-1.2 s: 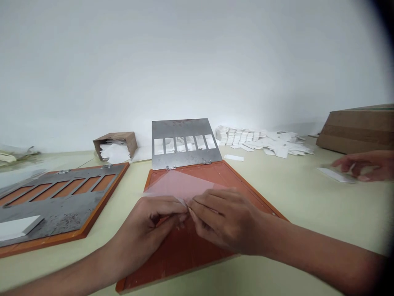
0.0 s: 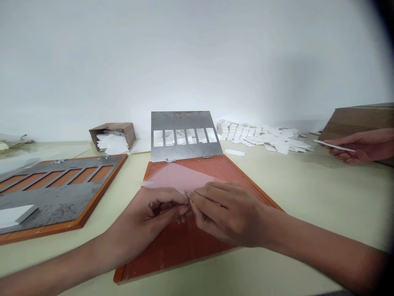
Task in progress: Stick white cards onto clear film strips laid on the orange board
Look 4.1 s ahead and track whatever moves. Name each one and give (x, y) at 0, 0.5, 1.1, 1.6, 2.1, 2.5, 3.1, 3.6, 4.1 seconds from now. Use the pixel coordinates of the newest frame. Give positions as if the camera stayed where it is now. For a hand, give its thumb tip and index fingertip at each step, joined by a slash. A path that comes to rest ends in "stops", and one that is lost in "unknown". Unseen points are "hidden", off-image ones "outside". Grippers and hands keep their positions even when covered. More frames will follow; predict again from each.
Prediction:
clear plastic film sheet: (177, 178) (176, 177) (176, 177) (169, 178) (159, 133) (172, 171) (173, 176) (173, 181) (148, 187)
left hand: (186, 206)/(189, 221) (184, 202)/(193, 211) (183, 205)/(193, 216) (174, 201)/(167, 155) (116, 108)/(117, 111) (149, 181)/(149, 175) (162, 200)/(167, 203) (168, 203)/(179, 194) (164, 220)/(172, 215)
right hand: (196, 204)/(195, 207) (197, 200)/(190, 195) (196, 205)/(191, 201) (203, 183)/(211, 196) (190, 132)/(199, 91) (179, 189)/(174, 175) (185, 193)/(180, 190) (189, 211)/(176, 198) (183, 221)/(170, 203)

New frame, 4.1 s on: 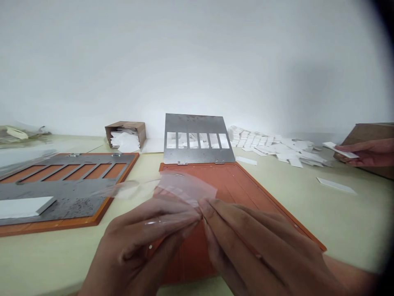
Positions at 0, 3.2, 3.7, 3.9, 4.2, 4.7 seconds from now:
clear plastic film sheet: (175, 191) hidden hidden hidden (158, 188) (158, 188)
right hand: (214, 232)/(200, 211) (280, 188)/(294, 194) (282, 186)/(292, 192) (280, 178)/(288, 184) unknown

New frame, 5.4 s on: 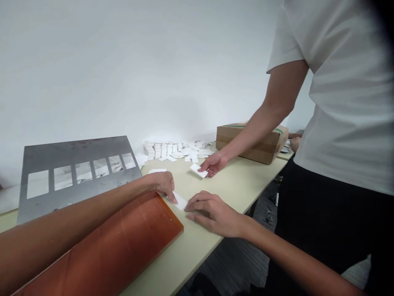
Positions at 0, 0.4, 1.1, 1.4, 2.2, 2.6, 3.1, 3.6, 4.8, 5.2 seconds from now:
white card with clear film strip: (179, 201) (180, 192) (139, 207) (120, 216) (96, 237) (94, 240) (94, 240) (93, 245) (89, 226) (100, 225)
left hand: (179, 191)/(173, 192) (181, 199)/(171, 190) (133, 198)/(132, 206) (111, 208)/(110, 218) (85, 223)/(88, 229) (86, 226)/(85, 233) (86, 225)/(84, 234) (88, 227)/(87, 234) (71, 227)/(73, 233) (84, 231)/(85, 233)
right hand: (190, 218)/(184, 214) (187, 209)/(193, 194) (135, 214)/(142, 205) (106, 226)/(121, 215) (81, 249)/(94, 235) (78, 254)/(94, 241) (79, 253)/(93, 243) (78, 267)/(91, 246) (98, 230)/(109, 223) (94, 237)/(104, 226)

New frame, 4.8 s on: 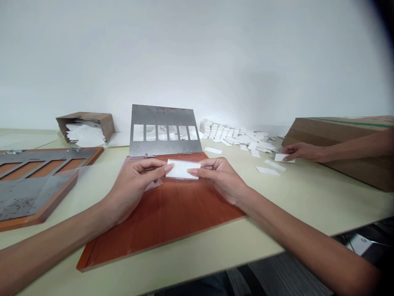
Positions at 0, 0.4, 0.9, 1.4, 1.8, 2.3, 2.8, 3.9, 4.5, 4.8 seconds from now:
white card with clear film strip: (183, 170) (189, 173) (190, 175) (188, 173) (188, 173) (185, 174) (185, 176) (187, 175) (181, 178) (183, 177)
left hand: (174, 166)/(172, 171) (180, 172)/(176, 174) (181, 172)/(177, 176) (178, 169)/(174, 175) (178, 169)/(176, 175) (178, 172)/(172, 175) (179, 173)/(173, 177) (181, 171)/(175, 176) (181, 169)/(177, 174) (184, 170)/(185, 168)
right hand: (191, 176)/(195, 174) (187, 180)/(190, 175) (189, 182)/(195, 178) (190, 176)/(191, 175) (191, 179)/(203, 175) (186, 184)/(186, 173) (187, 184)/(188, 177) (188, 179)/(185, 177) (196, 185)/(189, 170) (199, 183)/(191, 185)

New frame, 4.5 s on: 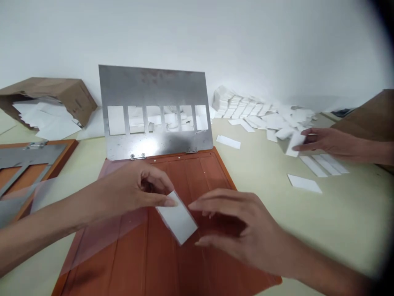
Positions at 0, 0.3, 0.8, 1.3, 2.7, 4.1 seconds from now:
white card with clear film strip: (177, 217) (180, 211) stops
left hand: (177, 203)/(172, 202) (182, 195)/(185, 186) (164, 210)/(177, 208) (179, 199)/(182, 206) (164, 203)/(183, 208) (168, 209)/(180, 210)
right hand: (198, 248)/(188, 213) (203, 239)/(190, 232) (194, 248)/(182, 230) (194, 254)/(192, 242) (198, 241)/(188, 240) (200, 240)/(193, 245)

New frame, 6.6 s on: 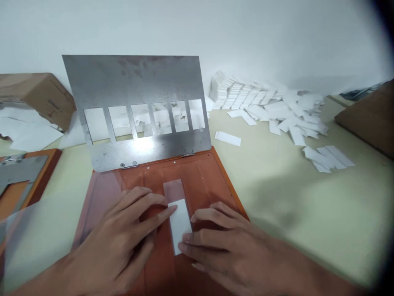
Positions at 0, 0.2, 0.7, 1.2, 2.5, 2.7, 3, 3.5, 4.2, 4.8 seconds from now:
left hand: (149, 233)/(179, 213) (150, 230)/(179, 212) (149, 227)/(178, 207) (155, 225)/(180, 205) (155, 228)/(176, 207) (154, 227)/(175, 207) (153, 227)/(177, 208) (150, 226)/(176, 208) (152, 227)/(177, 208) (190, 285)/(195, 266)
right hand: (197, 264)/(181, 252) (197, 266)/(183, 253) (195, 270)/(181, 253) (191, 268)/(178, 249) (189, 259)/(175, 248) (190, 255)/(173, 236) (192, 243)/(179, 221) (195, 227)/(181, 213) (193, 237)/(180, 210) (196, 228)/(182, 213)

